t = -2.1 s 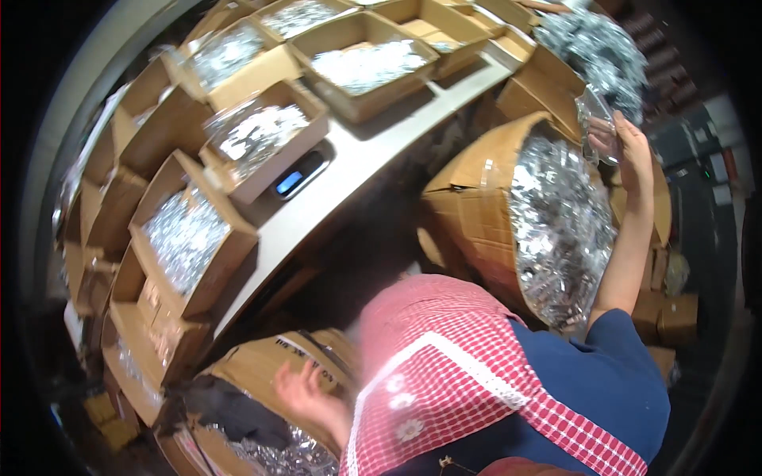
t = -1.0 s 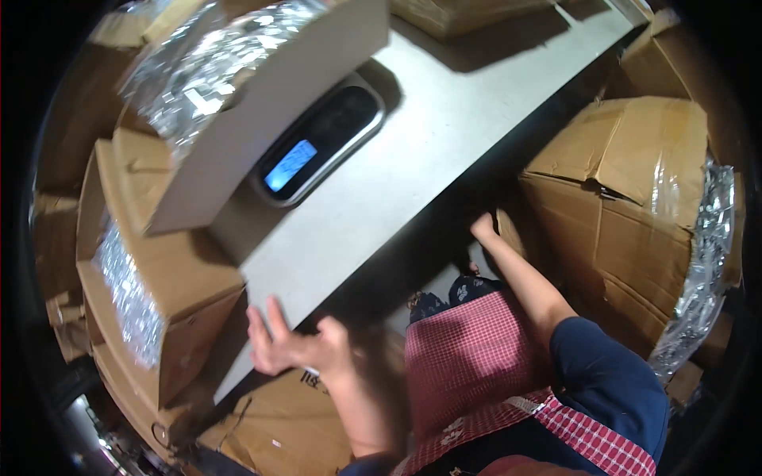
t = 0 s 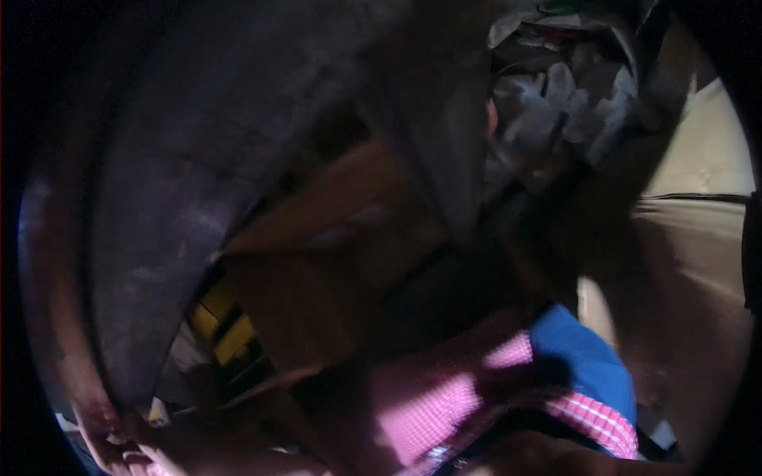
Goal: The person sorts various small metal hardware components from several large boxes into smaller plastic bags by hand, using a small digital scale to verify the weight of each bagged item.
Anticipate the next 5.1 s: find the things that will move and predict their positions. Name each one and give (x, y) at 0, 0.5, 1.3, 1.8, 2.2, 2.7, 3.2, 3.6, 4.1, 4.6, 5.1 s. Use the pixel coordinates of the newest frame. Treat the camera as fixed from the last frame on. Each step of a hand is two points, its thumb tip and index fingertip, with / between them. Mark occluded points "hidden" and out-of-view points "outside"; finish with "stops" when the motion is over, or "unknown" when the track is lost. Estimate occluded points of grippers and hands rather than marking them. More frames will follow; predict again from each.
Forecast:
left hand: (112, 427)/(82, 419) (192, 311)/(160, 302) unknown
right hand: (498, 222)/(500, 220) (497, 239)/(498, 239) unknown

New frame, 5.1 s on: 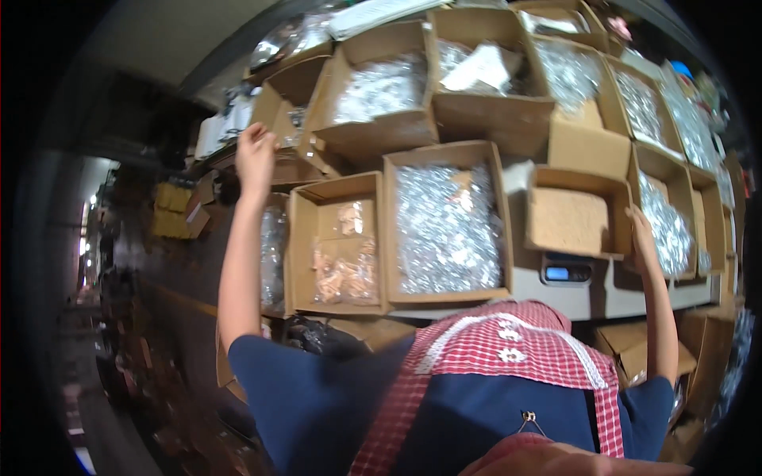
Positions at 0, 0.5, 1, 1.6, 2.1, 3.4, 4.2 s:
left hand: (271, 133)/(261, 127) (301, 142)/(302, 144) (262, 106)/(267, 104) (344, 103)/(345, 102) (465, 42)/(466, 47) (494, 49)/(496, 53) (513, 33)/(513, 39)
right hand: (630, 212)/(627, 204) (669, 227)/(669, 217) (665, 252)/(666, 245) (662, 256)/(661, 247) (660, 252)/(660, 243) (655, 252)/(652, 243) (655, 256)/(653, 246)

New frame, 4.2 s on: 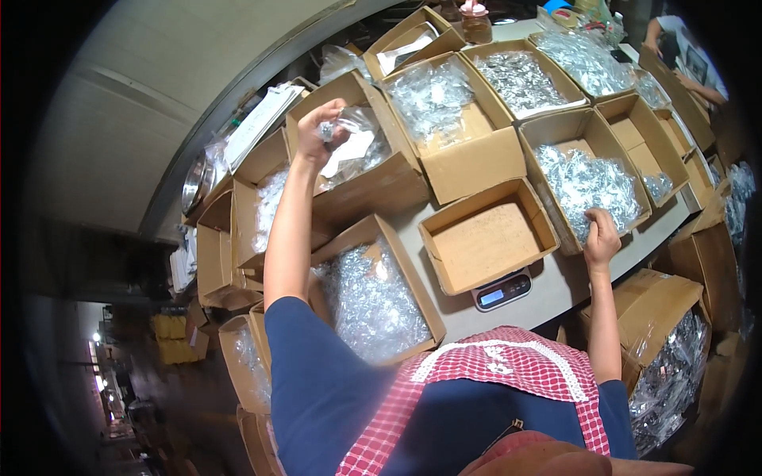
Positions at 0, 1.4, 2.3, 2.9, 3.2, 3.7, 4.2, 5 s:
bunch of small bags of pins and fittings: (330, 130) (432, 202) (482, 265) (482, 265) (482, 265) (482, 265) hidden hidden
bunch of small bags of silver clips: hidden hidden hidden hidden (513, 85) (520, 150) (537, 195) (511, 235)
small bag of bluish screws: hidden hidden hidden hidden hidden hidden (595, 163) (533, 183)
left hand: (335, 111)/(338, 116) (461, 171)/(460, 181) (446, 117)/(442, 121) (519, 101)/(512, 93) (512, 73)/(513, 78) (515, 126)/(512, 119) (529, 174)/(533, 167) (512, 188)/(526, 189)
right hand: (596, 222)/(590, 214) (596, 206)/(589, 199) (599, 207)/(592, 201) (584, 211)/(580, 204) (607, 174)/(600, 160) (595, 78)/(599, 78) (607, 151)/(599, 147) (603, 153)/(594, 142)

